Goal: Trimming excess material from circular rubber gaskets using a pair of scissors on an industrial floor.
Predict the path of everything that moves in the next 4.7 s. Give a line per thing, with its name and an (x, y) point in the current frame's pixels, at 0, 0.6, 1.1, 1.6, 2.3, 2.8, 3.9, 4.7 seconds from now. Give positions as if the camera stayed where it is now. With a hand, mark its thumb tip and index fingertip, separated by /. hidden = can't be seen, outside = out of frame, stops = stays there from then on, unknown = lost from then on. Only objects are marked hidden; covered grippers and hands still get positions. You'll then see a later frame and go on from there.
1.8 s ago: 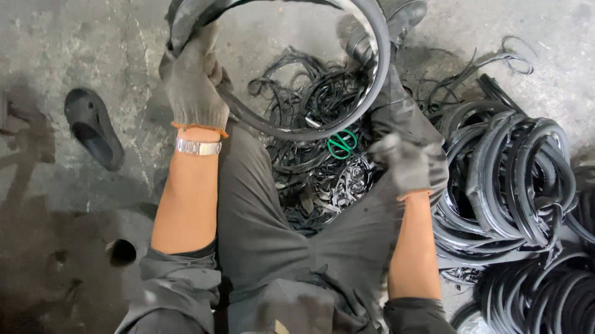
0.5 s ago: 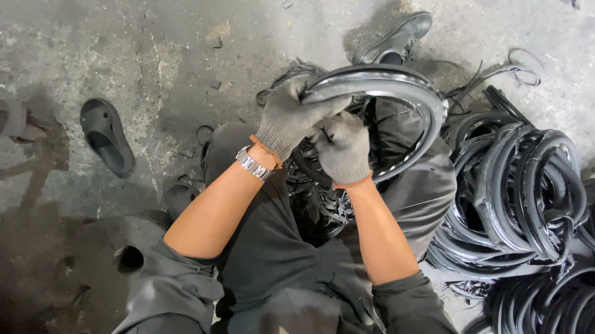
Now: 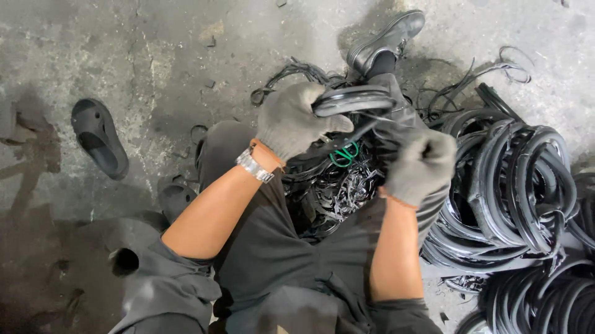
black circular rubber gasket: (342, 116) (352, 118) (376, 134) (336, 137) (327, 89) (329, 82) (333, 117) (343, 117)
left hand: (355, 129)/(337, 107) (353, 114)/(334, 97) (363, 117)/(347, 89) (299, 59)/(289, 71) (226, 28)/(243, 73) (214, 34)/(246, 58) (272, 46)/(284, 78) (301, 88)/(301, 91)
right hand: (420, 129)/(412, 141) (373, 165)/(366, 151) (394, 102)/(382, 105) (370, 173)/(364, 167) (323, 189)/(326, 183) (411, 152)/(397, 151) (332, 192)/(331, 184) (331, 180)/(335, 169)

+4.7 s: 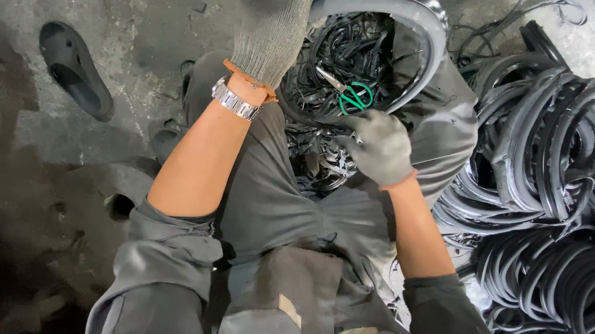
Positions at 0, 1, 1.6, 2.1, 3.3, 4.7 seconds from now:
black circular rubber gasket: (358, 58) (362, 67) (369, 121) (407, 68) (384, 63) (267, 31)
left hand: (305, 16)/(306, 20) (324, 10)/outside (405, 57)/(347, 85) outside (354, 27)/(331, 50) outside/(165, 12)
right hand: (338, 136)/(343, 123) (511, 155)/(486, 157) (594, 151)/(574, 147) (439, 118)/(446, 109) (313, 130)/(327, 106) (523, 149)/(521, 156)

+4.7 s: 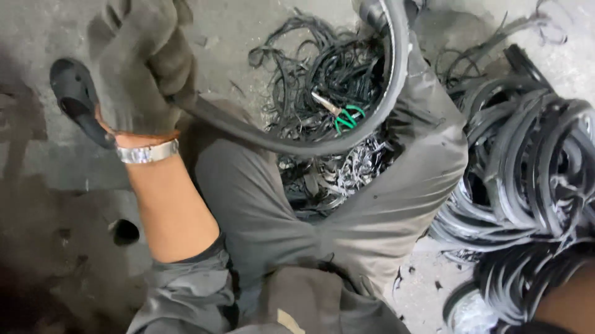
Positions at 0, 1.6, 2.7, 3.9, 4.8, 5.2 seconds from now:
black circular rubber gasket: (279, 51) (214, 18) (293, 12) (349, 96) (351, 119) (332, 95)
green-handled scissors: hidden hidden (335, 103) (400, 73) (375, 130) (406, 150)
left hand: (159, 0)/(180, 30) outside outside/(227, 10) (347, 109)/(330, 94) (341, 126)/(354, 101) (366, 116)/(316, 32)
right hand: (519, 169)/(516, 174) (553, 141)/(543, 156) (339, 112)/(344, 111) (363, 85)/(383, 87) (371, 138)/(396, 114) (358, 148)/(389, 130)

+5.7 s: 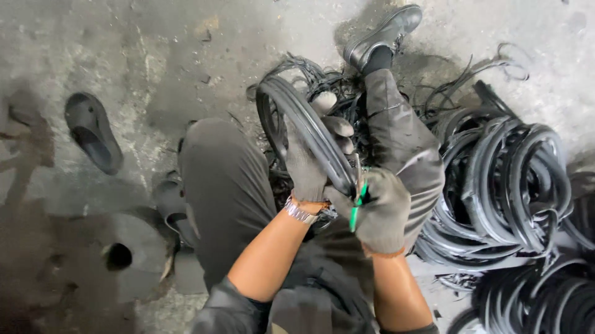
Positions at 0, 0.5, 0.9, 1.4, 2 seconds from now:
black circular rubber gasket: (307, 139) (308, 132) (297, 125) (351, 139) (307, 140)
green-handled scissors: (358, 190) (386, 188) (383, 180) (422, 191) (369, 162)
left hand: (288, 118)/(319, 105) (278, 110)/(318, 94) (310, 125)/(348, 114) (403, 154)/(374, 148) (318, 126)/(330, 120)
right hand: (330, 190)/(355, 181) (363, 203)/(377, 188) (357, 201)/(371, 183) (386, 213)/(398, 184) (348, 184)/(354, 175)

